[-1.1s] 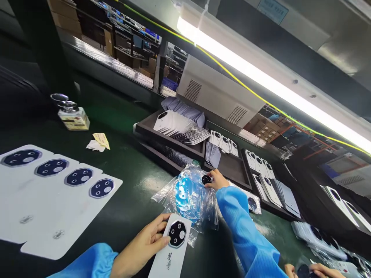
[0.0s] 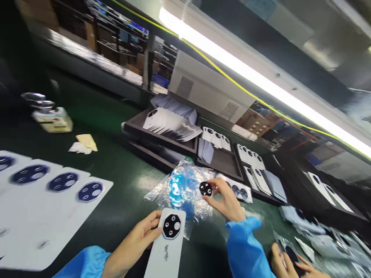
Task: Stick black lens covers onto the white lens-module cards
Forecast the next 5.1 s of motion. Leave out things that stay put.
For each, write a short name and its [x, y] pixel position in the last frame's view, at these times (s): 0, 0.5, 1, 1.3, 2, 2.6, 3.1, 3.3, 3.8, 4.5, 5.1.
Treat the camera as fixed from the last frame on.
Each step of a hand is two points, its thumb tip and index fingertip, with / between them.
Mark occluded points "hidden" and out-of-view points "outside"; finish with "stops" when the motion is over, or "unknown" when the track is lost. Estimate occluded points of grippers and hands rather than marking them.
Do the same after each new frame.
white lens-module card: [166, 249] [170, 255] [174, 261] [174, 253] [183, 221] [182, 221] [183, 220] [182, 221] [183, 223] [184, 229] [184, 230]
round black lens cover: [206, 188] [217, 253] [212, 217] [204, 213] [208, 209] [206, 207] [205, 209] [205, 209] [205, 209] [191, 211] [191, 211]
right hand: [204, 195]/[203, 184] [207, 273]/[209, 240] [205, 222]/[208, 211] [202, 218]/[203, 208] [205, 215]/[205, 207] [205, 213]/[206, 205] [203, 216]/[205, 206] [204, 215]/[205, 206] [203, 214]/[205, 205] [192, 220]/[190, 204] [192, 221]/[190, 205]

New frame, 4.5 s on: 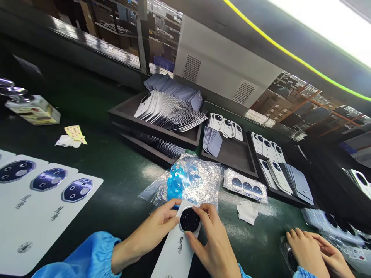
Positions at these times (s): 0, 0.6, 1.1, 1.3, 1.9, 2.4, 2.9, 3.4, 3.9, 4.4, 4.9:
white lens-module card: [179, 243] [179, 244] [177, 245] [174, 246] [171, 249] [171, 248] [172, 248] [169, 251] [162, 254] [169, 261] [169, 268]
round black lens cover: [190, 219] [189, 220] [188, 221] [185, 222] [185, 224] [185, 223] [185, 223] [181, 225] [175, 227] [179, 233] [179, 239]
left hand: [190, 214]/[190, 205] [190, 213]/[190, 205] [184, 211]/[186, 205] [182, 210]/[186, 208] [184, 215]/[186, 213] [189, 210]/[186, 209] [189, 218]/[186, 211] [184, 235]/[182, 210] [185, 216]/[173, 216] [185, 212]/[178, 220] [191, 219]/[172, 224]
right hand: [192, 228]/[190, 210] [192, 229]/[189, 211] [193, 229]/[189, 209] [191, 232]/[187, 209] [187, 232]/[186, 211] [202, 224]/[202, 207] [196, 232]/[190, 226] [191, 236]/[184, 232] [184, 238]/[178, 233] [191, 224]/[184, 227] [193, 222]/[187, 236]

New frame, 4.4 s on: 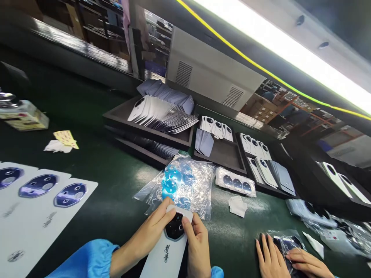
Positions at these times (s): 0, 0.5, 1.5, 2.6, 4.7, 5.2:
white lens-module card: [166, 250] [166, 257] [166, 260] [154, 237] [231, 156] hidden
round black lens cover: [175, 225] [175, 232] [176, 235] [159, 210] [236, 144] hidden
left hand: [180, 205]/[174, 215] [185, 211]/[168, 218] [185, 215]/[170, 221] [163, 192]/[158, 199] [188, 214]/[191, 206] outside/[31, 227]
right hand: [185, 216]/[180, 221] [188, 215]/[183, 229] [186, 217]/[185, 232] [164, 237]/[160, 240] [233, 151]/[232, 160] unknown

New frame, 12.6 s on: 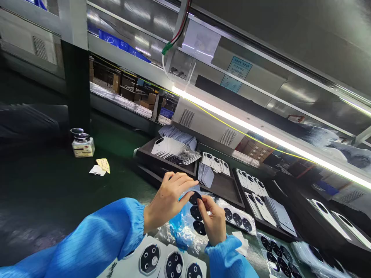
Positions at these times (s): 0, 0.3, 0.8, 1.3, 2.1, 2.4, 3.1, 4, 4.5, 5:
clear sheet of black lens covers: [197, 212] [198, 212] [197, 212] [197, 212] [196, 212] [197, 211] [197, 210] [192, 209] [194, 203] [198, 203]
left hand: [191, 189]/[199, 185] [192, 189]/[198, 189] [191, 189]/[199, 187] [192, 188]/[199, 187] [191, 187]/[194, 189] [192, 187]/[197, 187] [190, 188]/[191, 191] [198, 181]/[197, 184] [194, 173]/[196, 178] [209, 178]/[205, 181]
right hand: [199, 199]/[194, 201] [200, 199]/[195, 201] [199, 198]/[194, 200] [198, 198]/[194, 198] [198, 198]/[194, 200] [198, 199]/[193, 199] [198, 200]/[191, 197] [202, 189]/[198, 185] [212, 183]/[211, 184] [205, 193]/[203, 186]

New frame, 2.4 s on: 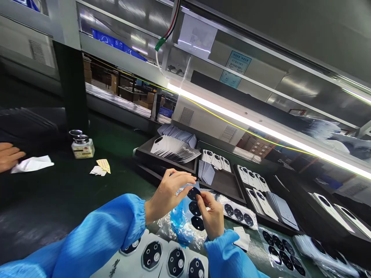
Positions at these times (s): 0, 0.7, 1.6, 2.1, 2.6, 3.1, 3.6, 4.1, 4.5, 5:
clear sheet of black lens covers: [196, 208] [196, 206] [191, 205] [193, 199] [197, 200] [205, 199] [196, 207] stops
left hand: [191, 184]/[195, 184] [189, 185]/[189, 188] [196, 178]/[196, 181] [192, 170]/[194, 175] [208, 175]/[203, 177] [204, 174]/[203, 176] [180, 217]/[190, 224] [179, 218]/[187, 225] [181, 205]/[192, 199] [193, 187]/[192, 183]
right hand: [197, 195]/[192, 196] [197, 196]/[191, 194] [200, 185]/[196, 182] [211, 180]/[210, 181] [203, 190]/[202, 182] [215, 186]/[215, 191] [206, 218]/[200, 217] [189, 189]/[189, 186] [189, 186]/[190, 186] [190, 184]/[190, 185]

